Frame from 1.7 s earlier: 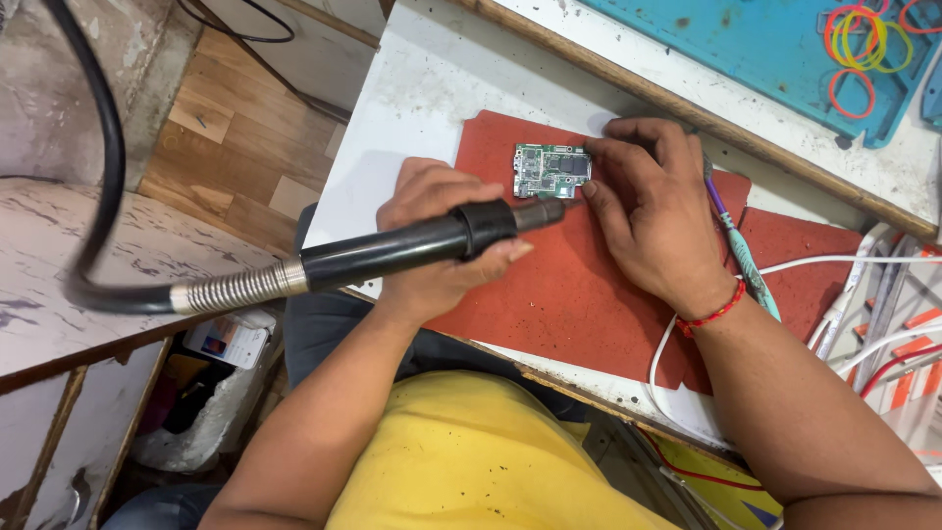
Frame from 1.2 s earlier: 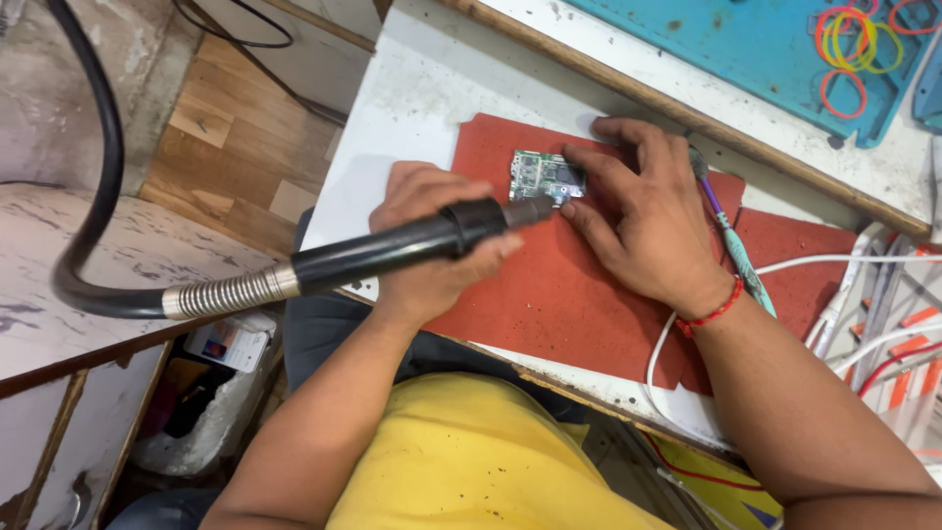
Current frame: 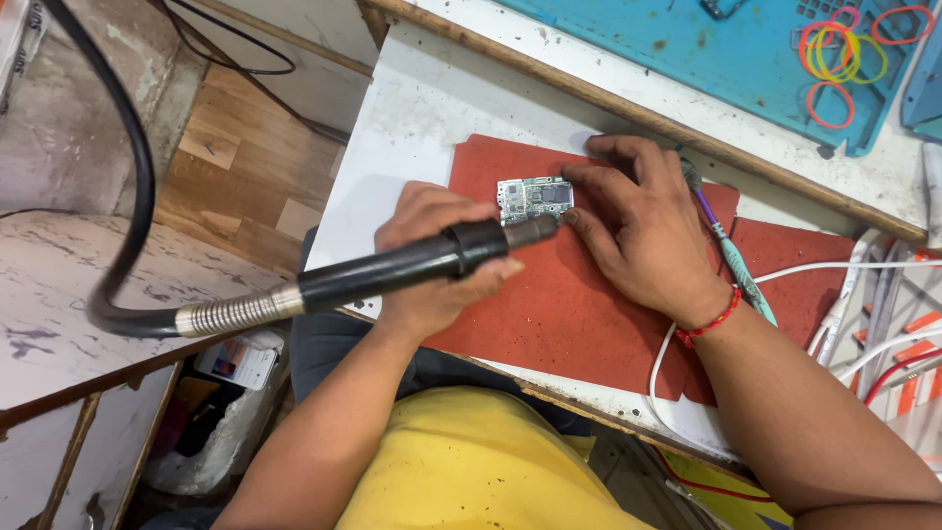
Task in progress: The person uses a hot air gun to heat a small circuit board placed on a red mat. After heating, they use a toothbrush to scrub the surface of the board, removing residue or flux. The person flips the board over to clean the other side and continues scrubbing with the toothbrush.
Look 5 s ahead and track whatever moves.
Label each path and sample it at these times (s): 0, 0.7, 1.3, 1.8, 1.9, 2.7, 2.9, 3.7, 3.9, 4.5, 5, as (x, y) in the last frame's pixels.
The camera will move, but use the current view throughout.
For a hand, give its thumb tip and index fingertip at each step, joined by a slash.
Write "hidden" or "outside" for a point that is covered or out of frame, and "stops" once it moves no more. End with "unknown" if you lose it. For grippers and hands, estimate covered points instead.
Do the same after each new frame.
black hot air gun: (389, 271) (380, 267) (349, 254) (346, 247) (373, 261) (354, 250) (389, 268) (380, 258) (392, 262) (370, 250) (375, 258)
left hand: (515, 263)/(490, 213) (513, 261)/(491, 213) (472, 206)/(438, 188) (459, 202)/(432, 185) (504, 250)/(482, 210) (498, 227)/(463, 191) (518, 258)/(487, 216) (513, 249)/(481, 204) (521, 256)/(489, 208) (499, 230)/(470, 198) (510, 242)/(481, 211)

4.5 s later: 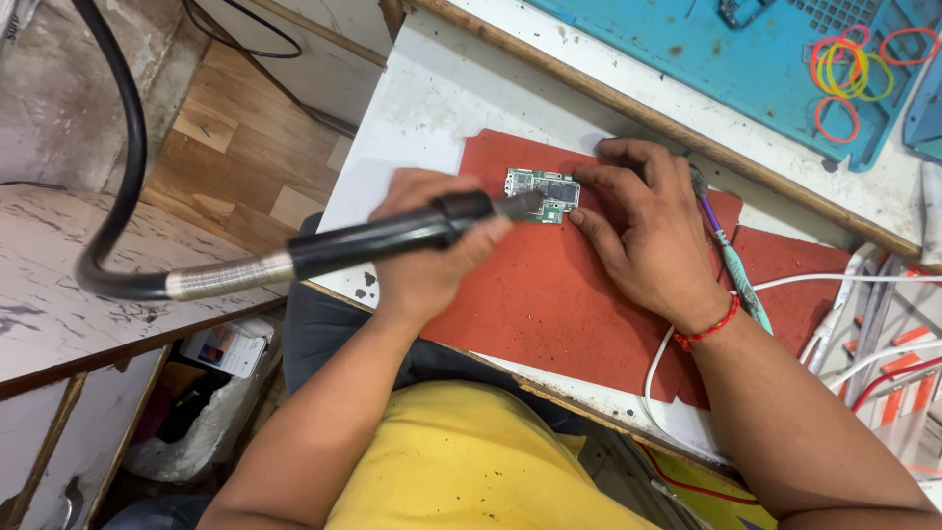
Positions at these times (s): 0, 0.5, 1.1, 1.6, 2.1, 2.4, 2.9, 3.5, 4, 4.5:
black hot air gun: (374, 240) (379, 249) (356, 243) (367, 241) (363, 248) (391, 247) (375, 252) (341, 236) (359, 249) (355, 243)
left hand: (504, 226)/(476, 193) (515, 239)/(487, 206) (489, 210)/(456, 184) (506, 218)/(478, 191) (499, 214)/(468, 190) (523, 249)/(496, 201) (511, 246)/(479, 196) (481, 252)/(462, 196) (494, 258)/(468, 199) (486, 253)/(465, 203)

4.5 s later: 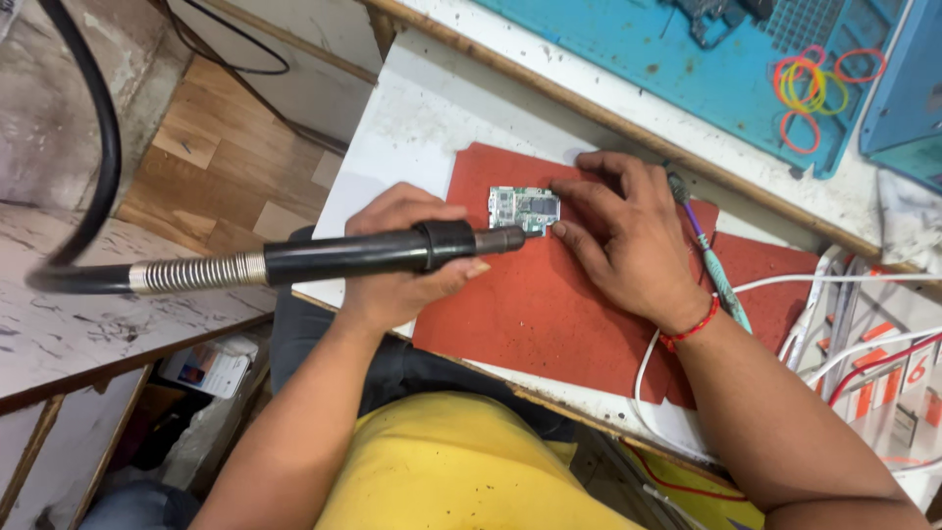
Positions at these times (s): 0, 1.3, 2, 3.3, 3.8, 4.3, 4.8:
black hot air gun: (353, 255) (374, 257) (359, 257) (333, 244) (338, 241) (334, 239) (342, 246)
left hand: (481, 265)/(461, 216) (501, 274)/(478, 216) (486, 257)/(464, 210) (464, 226)/(435, 188) (469, 229)/(441, 186) (465, 229)/(438, 190) (473, 219)/(441, 186)
right hand: (560, 231)/(561, 187) (569, 232)/(565, 190) (569, 229)/(572, 189) (566, 248)/(567, 234) (591, 219)/(597, 212) (582, 207)/(614, 153) (568, 232)/(570, 188)

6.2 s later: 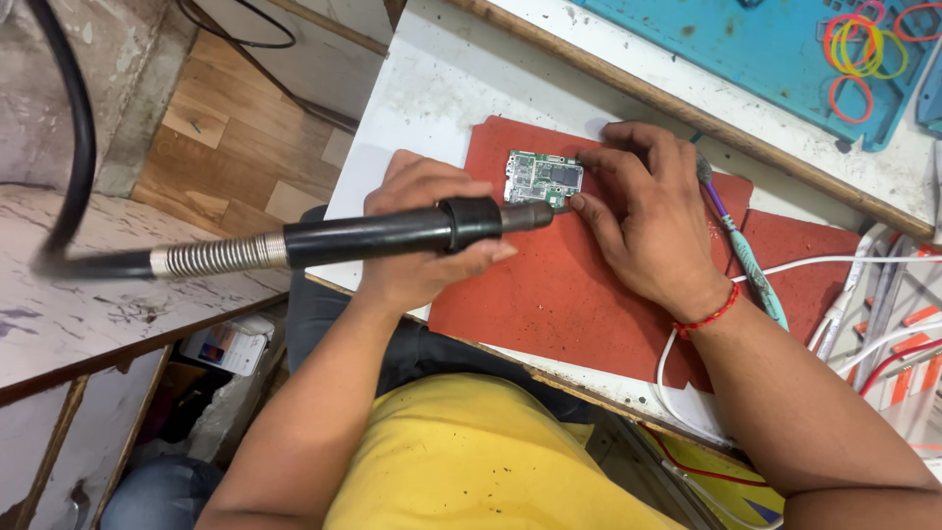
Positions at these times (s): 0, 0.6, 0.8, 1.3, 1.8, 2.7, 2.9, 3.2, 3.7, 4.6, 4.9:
black hot air gun: (374, 236) (347, 219) (349, 216) (359, 216) (342, 211) (363, 228) (371, 239) (345, 218) (345, 214) (353, 223) (373, 231)
left hand: (508, 251)/(484, 195) (479, 186)/(442, 154) (487, 188)/(445, 154) (492, 192)/(449, 155) (472, 179)/(437, 145) (504, 220)/(469, 178) (504, 238)/(475, 185) (479, 204)/(443, 164) (485, 191)/(444, 157) (493, 215)/(458, 165) (513, 241)/(483, 188)

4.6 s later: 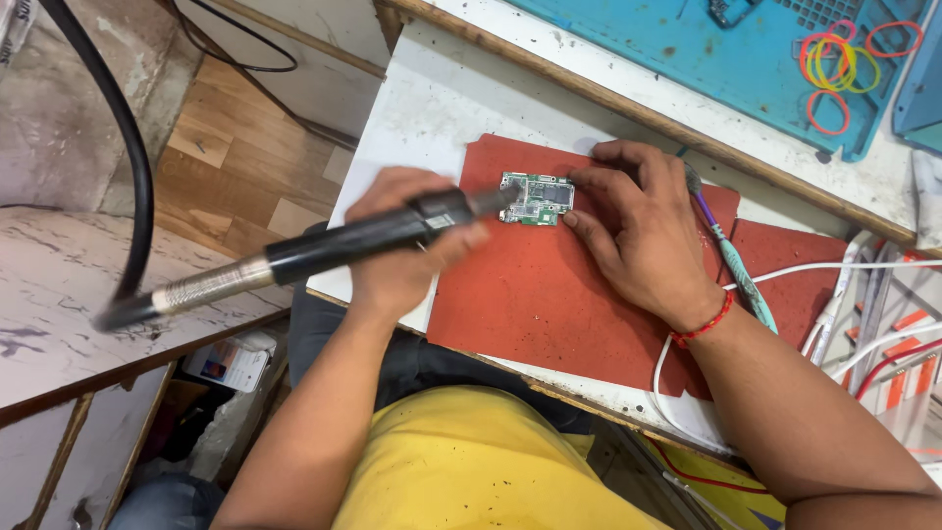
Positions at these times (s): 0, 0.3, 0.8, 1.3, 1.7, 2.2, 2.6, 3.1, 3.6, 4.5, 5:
black hot air gun: (350, 243) (370, 250) (358, 243) (371, 246) (349, 232) (357, 232) (378, 256) (372, 258) (364, 251) (353, 241) (349, 229)
left hand: (487, 233)/(452, 185) (506, 258)/(477, 206) (496, 239)/(464, 190) (504, 246)/(477, 195) (474, 202)/(438, 169) (483, 208)/(445, 170) (507, 274)/(485, 214) (501, 263)/(478, 208) (497, 261)/(479, 212) (490, 225)/(453, 184) (485, 217)/(447, 176)

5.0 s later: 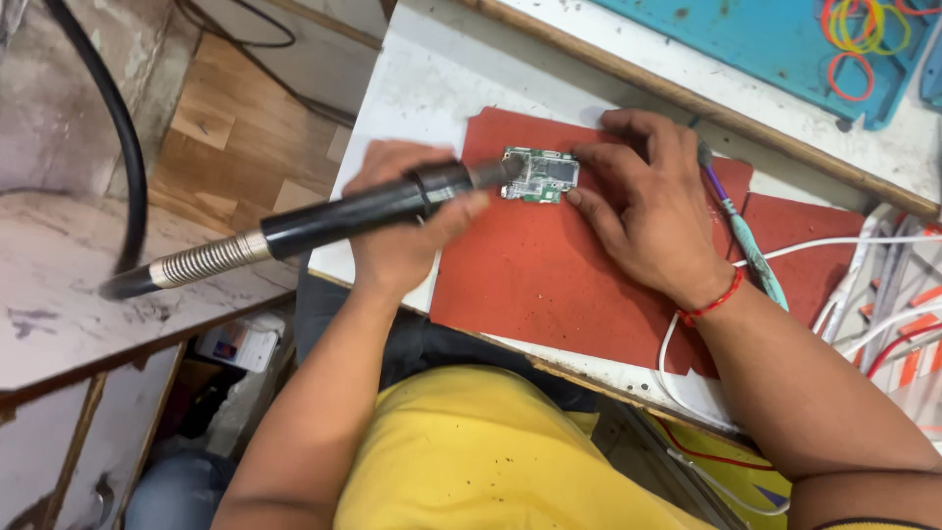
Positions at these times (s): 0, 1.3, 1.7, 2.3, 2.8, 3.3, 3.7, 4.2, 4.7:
black hot air gun: (347, 215) (374, 233) (362, 223) (359, 228) (362, 232) (384, 245) (341, 222) stops
left hand: (486, 200)/(446, 158) (497, 226)/(464, 176) (499, 212)/(458, 170) (499, 226)/(466, 178) (495, 244)/(471, 192) (517, 254)/(491, 194) (478, 195)/(439, 154) (467, 186)/(428, 152) (467, 189)/(432, 157)
right hand: (578, 197)/(579, 155) (572, 204)/(578, 160) (573, 204)/(575, 159) (566, 216)/(566, 158) (581, 194)/(579, 150) (572, 205)/(568, 162) (573, 203)/(572, 162) (577, 198)/(580, 160) (582, 197)/(585, 157)

